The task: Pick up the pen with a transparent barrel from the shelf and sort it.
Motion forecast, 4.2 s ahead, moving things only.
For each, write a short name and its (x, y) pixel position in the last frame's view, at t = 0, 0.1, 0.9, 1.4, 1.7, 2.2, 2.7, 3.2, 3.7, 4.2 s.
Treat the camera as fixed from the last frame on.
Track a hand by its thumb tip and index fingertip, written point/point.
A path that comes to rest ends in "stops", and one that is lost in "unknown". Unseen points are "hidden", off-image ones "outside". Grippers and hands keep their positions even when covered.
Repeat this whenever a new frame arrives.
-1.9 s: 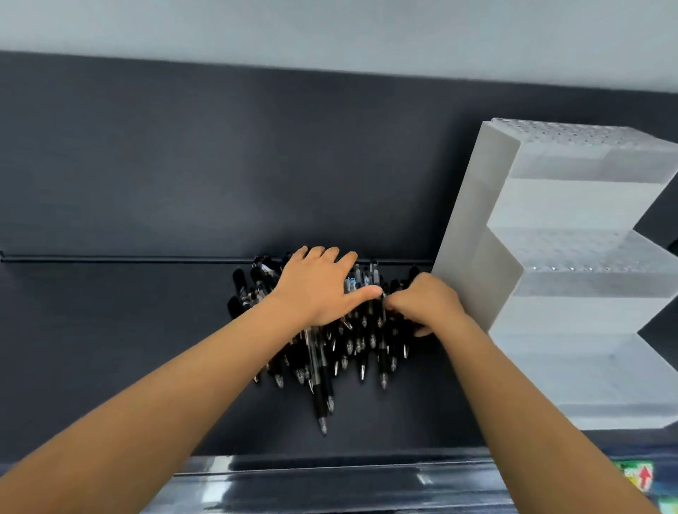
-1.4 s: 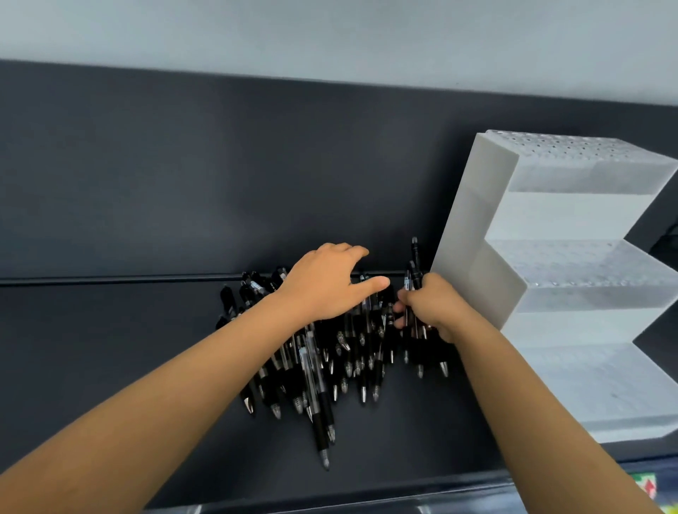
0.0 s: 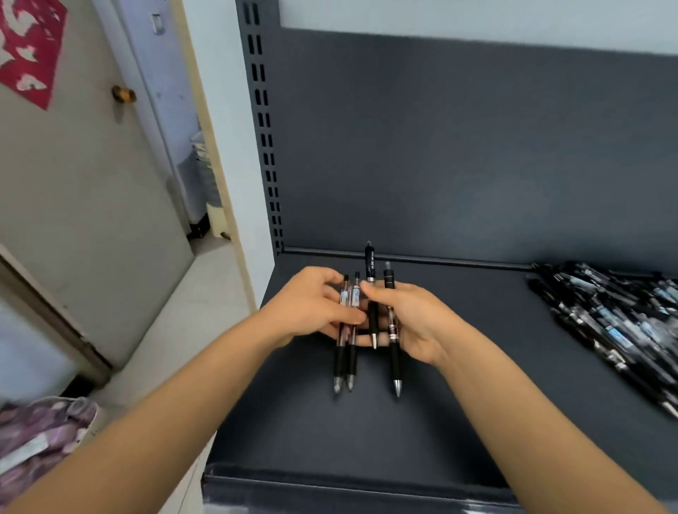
pair of clear pens with black grips: (345, 333) (334, 331) (323, 316) stops
black pen with silver tip: (372, 296) (374, 299) (384, 313) (387, 318) (396, 331) (401, 333) (406, 335) stops
black pen with silver band: (393, 331) (398, 331) (408, 343) (424, 330) (412, 338) stops
left hand: (360, 321)/(350, 295) (344, 318)/(337, 299) (390, 290)/(379, 278) (408, 304)/(390, 288) (416, 315)/(393, 291) (555, 312)/(513, 264) outside outside outside outside
right hand: (355, 287)/(346, 294) (359, 292)/(353, 296) (382, 324)/(368, 314) (409, 318)/(415, 293) (429, 309)/(428, 278) (559, 324)/(568, 279) outside outside outside outside

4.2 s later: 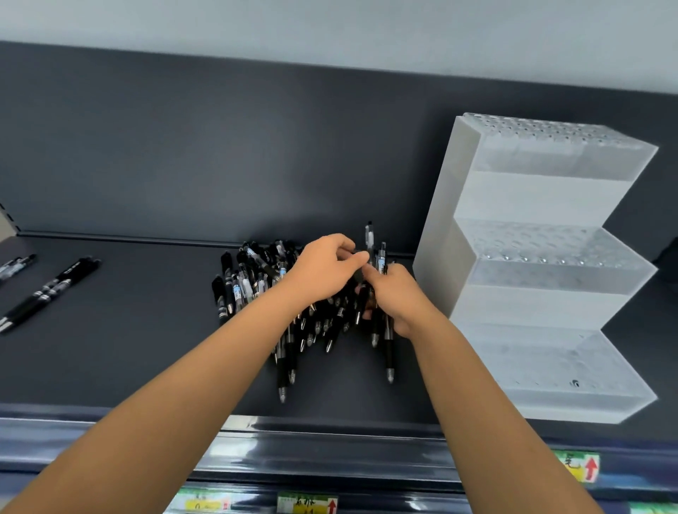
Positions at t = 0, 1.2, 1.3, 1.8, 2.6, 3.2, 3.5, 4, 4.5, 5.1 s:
clear pen with black grip: (367, 270) outside outside outside outside outside outside outside hidden hidden
black pen with silver tip: hidden outside outside outside (22, 282) (61, 300) (80, 295) stops
black pen with silver band: hidden hidden hidden (26, 293) (40, 299) (91, 294) (105, 301) stops
pair of clear pens with black grips: (387, 316) outside outside outside (9, 316) (73, 312) (95, 307) (17, 274) outside outside
left hand: (366, 252)/(357, 246) outside outside outside (38, 263)/(42, 273) (46, 298)/(69, 268) (65, 289)/(84, 261) (14, 252)/(44, 250) outside outside
right hand: (363, 263)/(362, 277) outside outside outside/(36, 244) outside/(43, 234) (57, 281)/(86, 247) (80, 281)/(109, 249) (54, 237)/(46, 225) outside/(41, 222) outside/(21, 259)

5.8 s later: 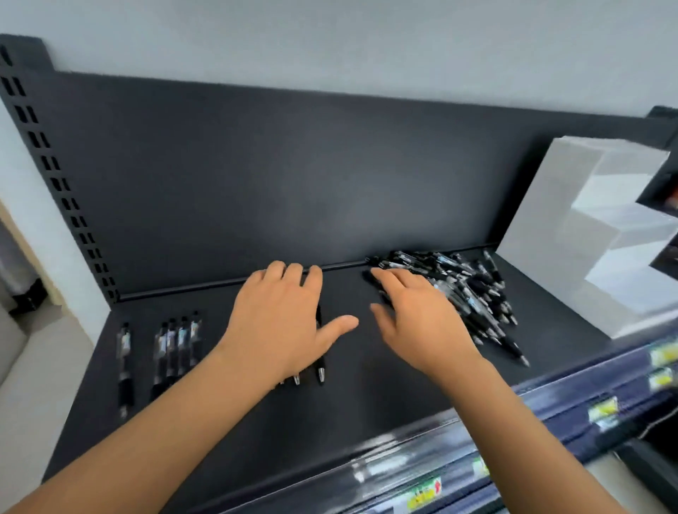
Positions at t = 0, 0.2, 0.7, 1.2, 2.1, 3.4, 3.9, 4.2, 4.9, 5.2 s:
clear pen with black grip: hidden hidden hidden hidden hidden (261, 331) (131, 367) (128, 365) (128, 373) (128, 373)
clear pen with black grip: hidden hidden hidden hidden hidden hidden (211, 342) (186, 343) (148, 339) (154, 346)
clear pen with black grip: hidden hidden hidden hidden hidden (332, 291) (218, 311) (199, 312) (189, 318) (192, 317)
black pen with silver band: hidden hidden hidden hidden hidden (348, 348) (236, 375) (215, 373) (200, 374) (214, 373)
pair of clear pens with black grips: hidden hidden hidden hidden hidden (357, 326) (248, 351) (227, 348) (221, 352) (226, 351)
left hand: (362, 315)/(320, 260) (468, 311)/(415, 259) (550, 292)/(484, 260) (541, 279)/(483, 263) (505, 270)/(473, 260) (275, 331)/(258, 321) (158, 359)/(133, 353) (157, 345)/(132, 347) (164, 321)/(146, 312) (172, 335)/(138, 327)
right hand: (373, 302)/(373, 265) (462, 287)/(458, 260) (505, 274)/(492, 256) (495, 275)/(499, 274) (479, 287)/(487, 279) (312, 301)/(308, 305) (197, 327)/(195, 325) (177, 328)/(175, 322) (169, 318)/(161, 327) (176, 331)/(169, 330)

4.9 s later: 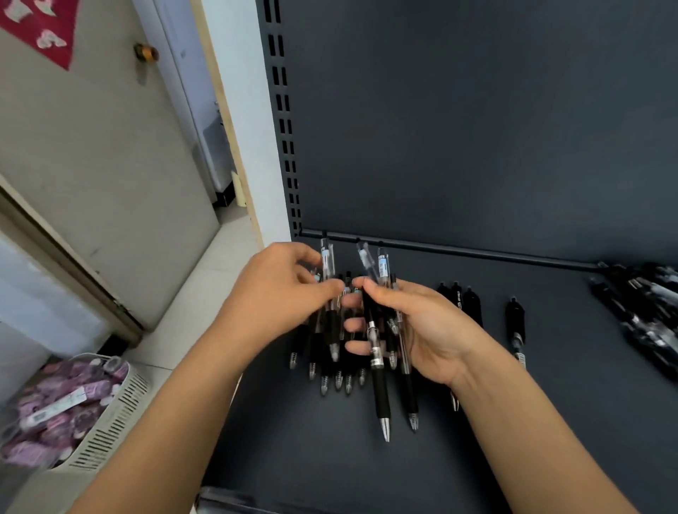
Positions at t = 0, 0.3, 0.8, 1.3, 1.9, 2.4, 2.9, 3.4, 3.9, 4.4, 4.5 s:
black pen with silver band: (517, 339) (517, 339) (517, 339) (517, 339) (517, 339) (517, 339) (517, 339) (517, 339) (527, 363) stops
clear pen with black grip: (375, 288) (377, 287) (339, 248) (340, 309) hidden hidden hidden hidden hidden hidden hidden
black pen with silver band: (376, 358) (388, 360) (396, 380) (401, 338) (362, 335) (297, 305) (352, 325) (477, 355) hidden hidden hidden
pair of clear pens with black grips: (400, 339) (404, 339) (405, 346) (420, 324) (391, 317) (371, 313) (366, 325) (366, 325) (366, 325) hidden hidden
left hand: (346, 280)/(329, 262) (349, 295)/(316, 273) (332, 215)/(337, 243) (367, 282)/(333, 289) (377, 327)/(376, 317) (308, 282)/(310, 298) (379, 314)/(356, 314) (518, 339)/(479, 306) (546, 339)/(485, 325) outside outside
right hand: (357, 283)/(344, 287) (359, 298)/(350, 293) (351, 329)/(343, 313) (392, 292)/(378, 275) (379, 277)/(353, 262) (355, 307)/(355, 282) (394, 288)/(386, 278) (545, 331)/(546, 311) (595, 342)/(568, 307) outside outside

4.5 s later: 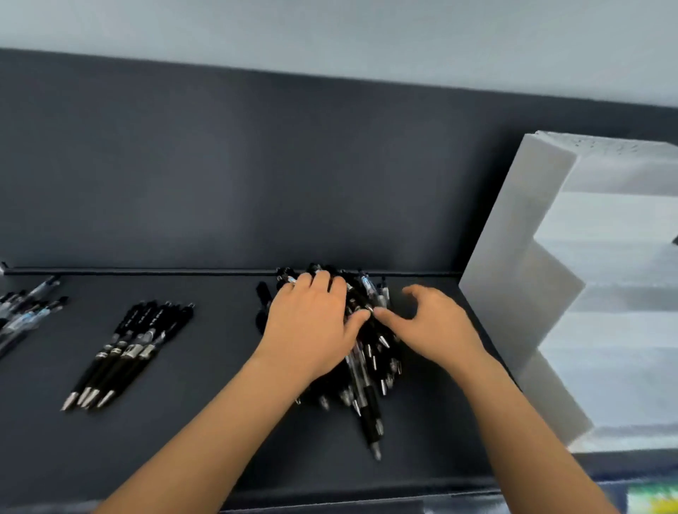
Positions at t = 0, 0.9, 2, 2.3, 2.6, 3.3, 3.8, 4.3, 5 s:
black pen with silver tip: hidden (404, 325) (105, 348) (99, 356) hidden hidden hidden hidden hidden
clear pen with black grip: hidden hidden (150, 344) (124, 349) (69, 342) outside outside hidden hidden
bunch of clear pens with black grips: hidden (414, 322) (207, 326) (186, 335) (151, 329) (74, 331) (68, 332) (77, 332) (68, 331)
left hand: (369, 304)/(341, 274) (372, 283)/(353, 268) (135, 315)/(118, 312) (119, 303)/(119, 311) (80, 311)/(91, 306) outside outside outside/(4, 263) outside/(12, 258)
right hand: (376, 306)/(402, 292) (395, 304)/(398, 311) (136, 298)/(145, 310) (127, 309)/(116, 317) (68, 305)/(63, 310) outside outside/(3, 309) (17, 301)/(64, 292) (12, 285)/(77, 275)

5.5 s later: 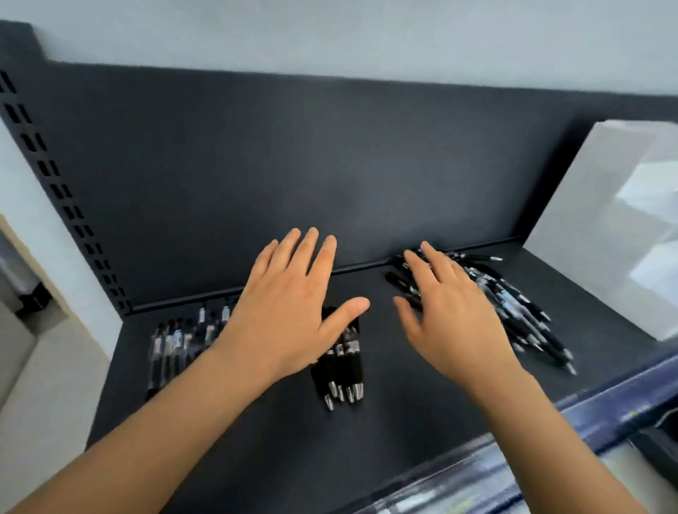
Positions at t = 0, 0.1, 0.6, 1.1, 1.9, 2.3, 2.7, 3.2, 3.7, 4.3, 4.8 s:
bunch of black pens: hidden hidden (535, 288) (518, 301) (506, 287) (517, 281) (541, 286) (556, 284) (553, 303) (549, 317) (562, 290)
left hand: (368, 294)/(331, 229) (431, 293)/(388, 224) (558, 287)/(508, 250) (530, 281)/(496, 254) (517, 279)/(486, 250) (516, 272)/(494, 262) (513, 284)/(512, 288) (503, 262)/(510, 280) (506, 299)/(514, 305) (503, 281)/(501, 292) (543, 277)/(529, 296)
right hand: (396, 298)/(409, 251) (447, 293)/(460, 251) (535, 306)/(518, 279) (498, 299)/(505, 275) (488, 283)/(491, 275) (506, 279)/(500, 280) (528, 280)/(522, 285) (526, 275)/(539, 279) (533, 307)/(524, 305) (529, 331)/(533, 316) (533, 281)/(524, 292)

